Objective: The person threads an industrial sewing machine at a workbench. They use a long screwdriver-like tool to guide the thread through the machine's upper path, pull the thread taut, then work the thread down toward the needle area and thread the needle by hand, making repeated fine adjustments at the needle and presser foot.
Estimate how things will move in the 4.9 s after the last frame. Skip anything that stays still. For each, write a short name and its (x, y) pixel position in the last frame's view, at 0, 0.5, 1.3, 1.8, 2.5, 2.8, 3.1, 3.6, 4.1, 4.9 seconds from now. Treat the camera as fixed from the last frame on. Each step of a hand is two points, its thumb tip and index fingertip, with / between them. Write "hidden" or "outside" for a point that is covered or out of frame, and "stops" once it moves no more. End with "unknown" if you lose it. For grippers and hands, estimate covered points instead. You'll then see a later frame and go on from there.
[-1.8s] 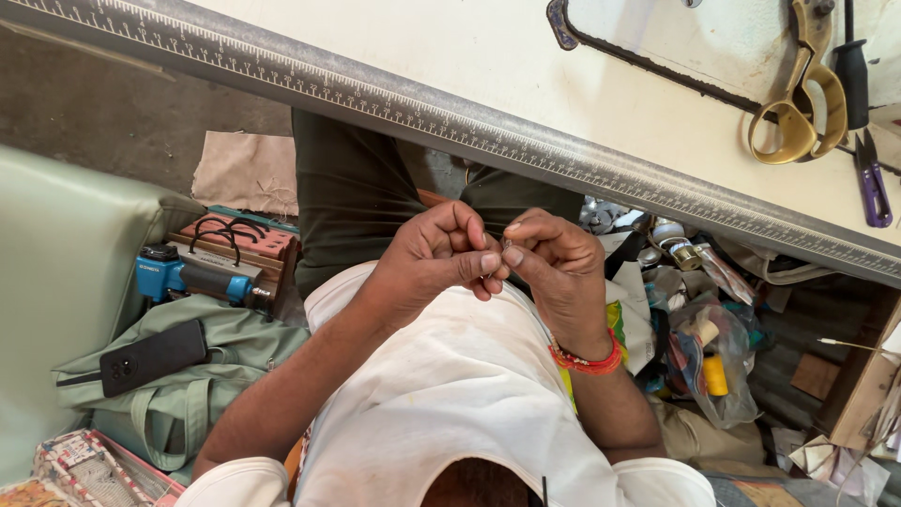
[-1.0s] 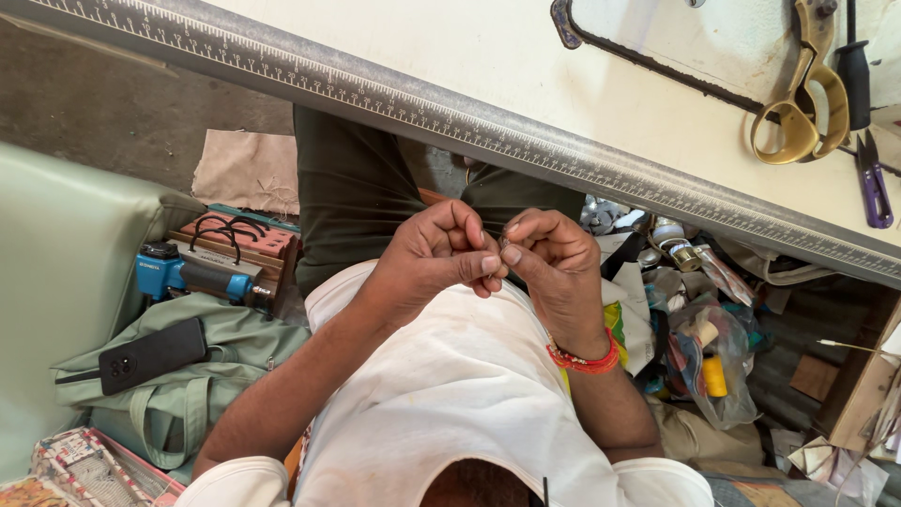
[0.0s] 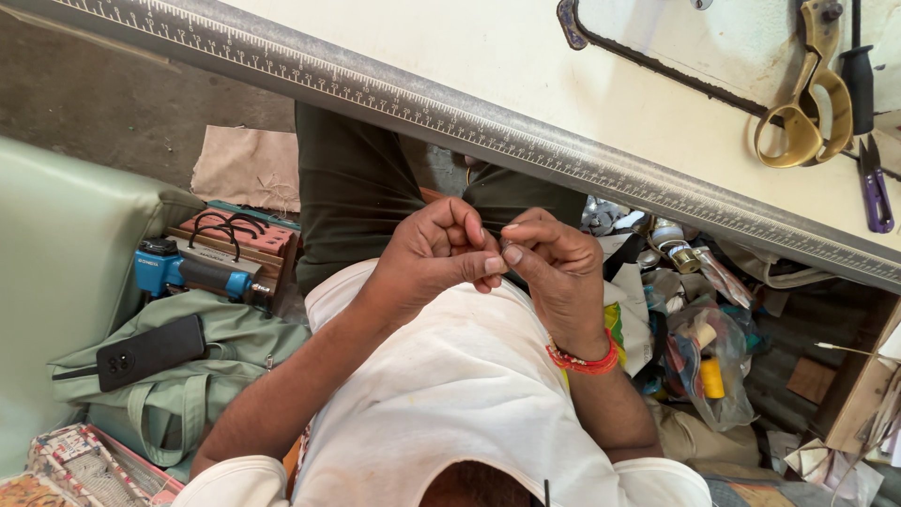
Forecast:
left hand: (489, 255)/(473, 240) (489, 258)/(471, 240) (482, 249)/(462, 232) (473, 239)/(490, 231) (480, 246)/(489, 234) (477, 248)/(487, 234) (472, 252)/(482, 239) stops
right hand: (511, 252)/(510, 235) (509, 254)/(506, 240) (509, 243)/(499, 232) (530, 228)/(520, 221) (528, 230)/(522, 219) (528, 233)/(522, 223) (524, 241)/(517, 232) (521, 241)/(516, 232) (521, 245)/(518, 235) (523, 253)/(519, 243)

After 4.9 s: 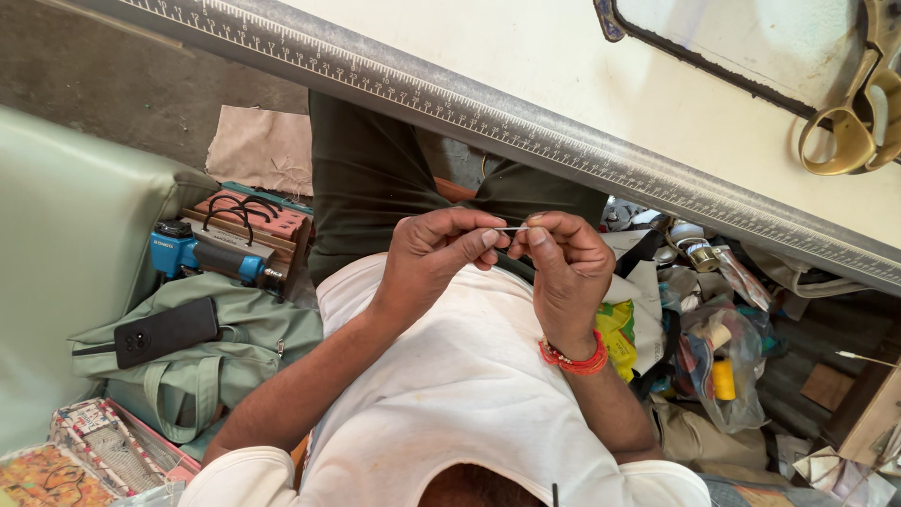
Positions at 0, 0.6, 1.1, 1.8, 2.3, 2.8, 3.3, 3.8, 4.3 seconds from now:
cream plastic drawer: hidden hidden hidden (142, 41) (163, 51) stops
tan strap with wing logo: hidden hidden hidden (69, 74) (69, 74) (69, 74) (37, 55) outside outside
left hand: (490, 234)/(502, 223) (493, 240)/(504, 225) (238, 132)/(244, 132) outside/(11, 99) outside (31, 93)/(8, 92) (66, 95)/(50, 98) outside (22, 50)/(12, 56)
right hand: (543, 233)/(539, 222) (539, 233)/(533, 225) (605, 196)/(589, 203) (576, 110)/(582, 131) (570, 119)/(580, 137) (573, 119)/(580, 142) (574, 98)/(578, 118) (588, 77)/(599, 112) (583, 65)/(601, 109)

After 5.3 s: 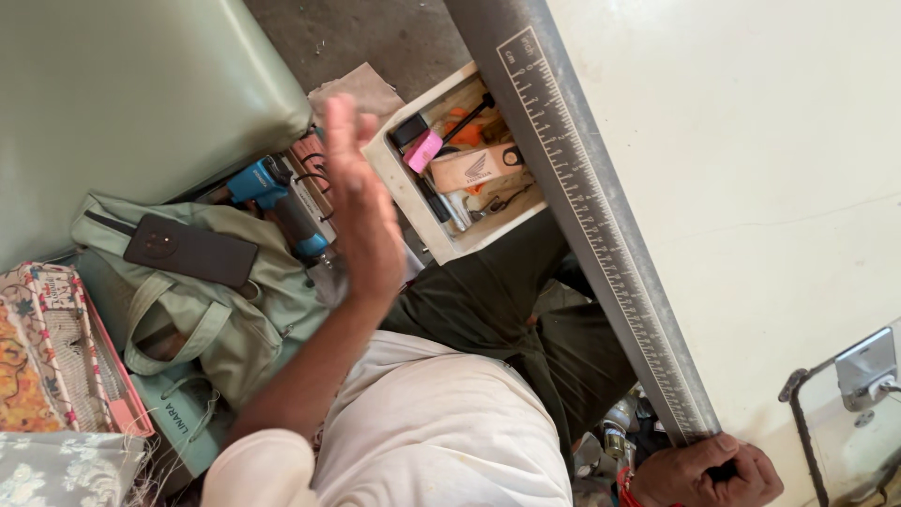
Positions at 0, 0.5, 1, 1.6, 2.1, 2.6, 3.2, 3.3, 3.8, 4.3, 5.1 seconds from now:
dark sewing thread: hidden hidden hidden outside (872, 433) (851, 370) (851, 370) (851, 370) (810, 426) (836, 432) (797, 411)
left hand: (345, 171)/(327, 99) (495, 108)/(451, 14) (623, 286)/(628, 252) (807, 429)/(828, 419) outside outside (868, 505)/outside outside (807, 487)/(813, 481) outside (868, 478)/(885, 483)
right hand: (734, 438)/(718, 448) (708, 442)/(715, 458) (720, 469)/(731, 485) (720, 488)/(735, 502) (716, 472)/(729, 485) (736, 483)/(747, 488) (850, 498)/(876, 476) (842, 495)/(865, 475) (846, 499)/(846, 471) (840, 476)/(862, 469) (839, 481)/(846, 470)

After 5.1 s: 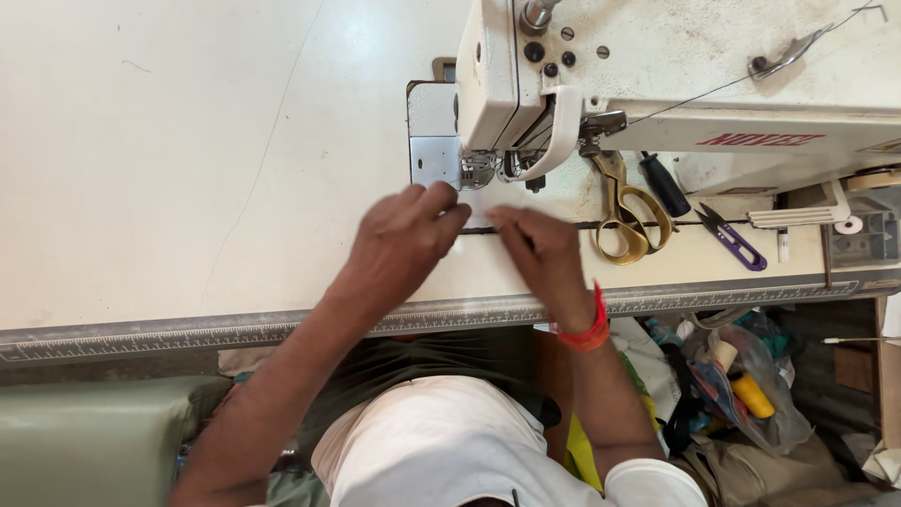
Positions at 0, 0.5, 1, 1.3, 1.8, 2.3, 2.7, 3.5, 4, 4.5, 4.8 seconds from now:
dark sewing thread: (479, 201) (475, 166) (484, 209) (477, 215) (469, 222) (469, 155) (493, 172) (486, 161) (485, 168) (485, 175) (484, 178)
left hand: (457, 218)/(465, 208) (461, 171)/(464, 165) (484, 284)/(498, 268) (485, 298)/(487, 287) (481, 302)/(479, 291) (428, 140)/(426, 138) (449, 160)/(443, 160) (443, 154)/(440, 151) (443, 160)/(445, 159) (448, 156)/(442, 159) (449, 156)/(440, 157)
right hand: (499, 222)/(493, 211) (490, 173)/(490, 169) (522, 284)/(515, 280) (528, 300)/(524, 294) (522, 294)/(517, 288) (519, 231)/(517, 224) (506, 237)/(506, 228) (518, 208)/(519, 200) (530, 218)/(531, 207) (525, 223)/(527, 210) (517, 222)/(516, 210)

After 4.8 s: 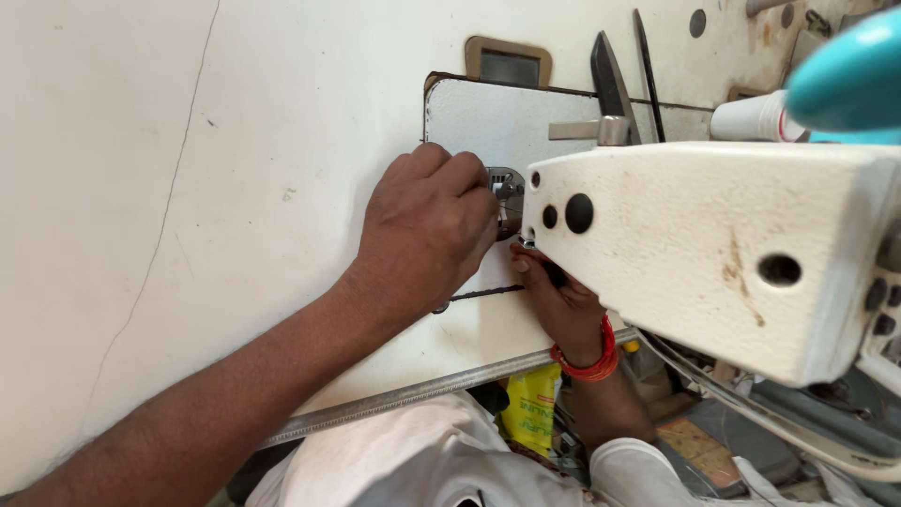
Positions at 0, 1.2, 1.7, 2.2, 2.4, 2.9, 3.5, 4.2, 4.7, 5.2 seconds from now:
right hand: (524, 263)/(525, 248) (870, 260)/(895, 255) unknown

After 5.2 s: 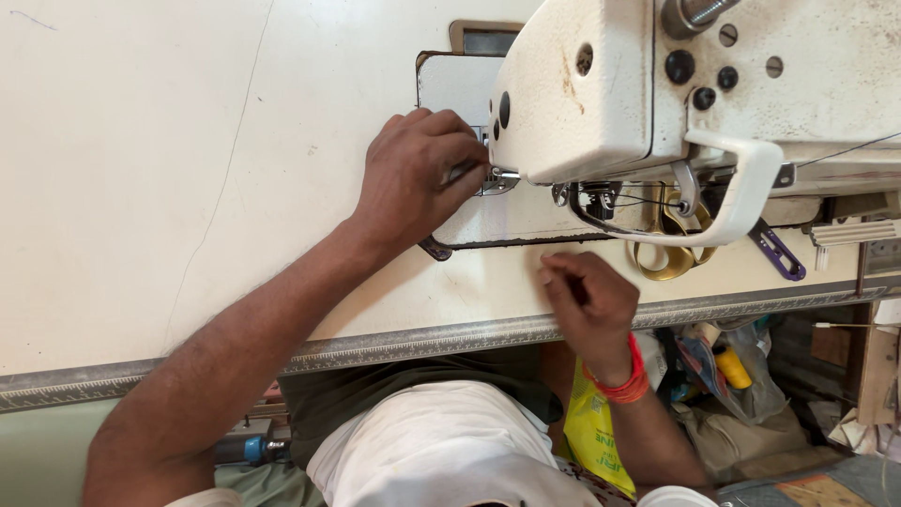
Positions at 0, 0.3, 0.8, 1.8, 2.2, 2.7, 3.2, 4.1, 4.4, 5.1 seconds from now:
dark sewing thread: hidden hidden hidden (490, 227) (519, 243) (526, 259) (465, 196) (503, 168) stops
left hand: (483, 172)/(479, 163) (481, 180)/(479, 173) (482, 180)/(481, 173) (514, 385)/(521, 388) (490, 361)/(504, 375) (495, 342)/(499, 348) (435, 219)/(432, 214) (490, 170)/(487, 164) (492, 175)/(490, 165) (489, 166)/(482, 163)
right hand: (551, 264)/(551, 250) (530, 179)/(519, 189) (519, 179)/(511, 188) (544, 177)/(536, 174) (550, 171)/(536, 163) (553, 165)/(540, 162) (545, 169)/(528, 171) (527, 178)/(531, 191) (527, 178)/(525, 187) (550, 183)/(544, 195)

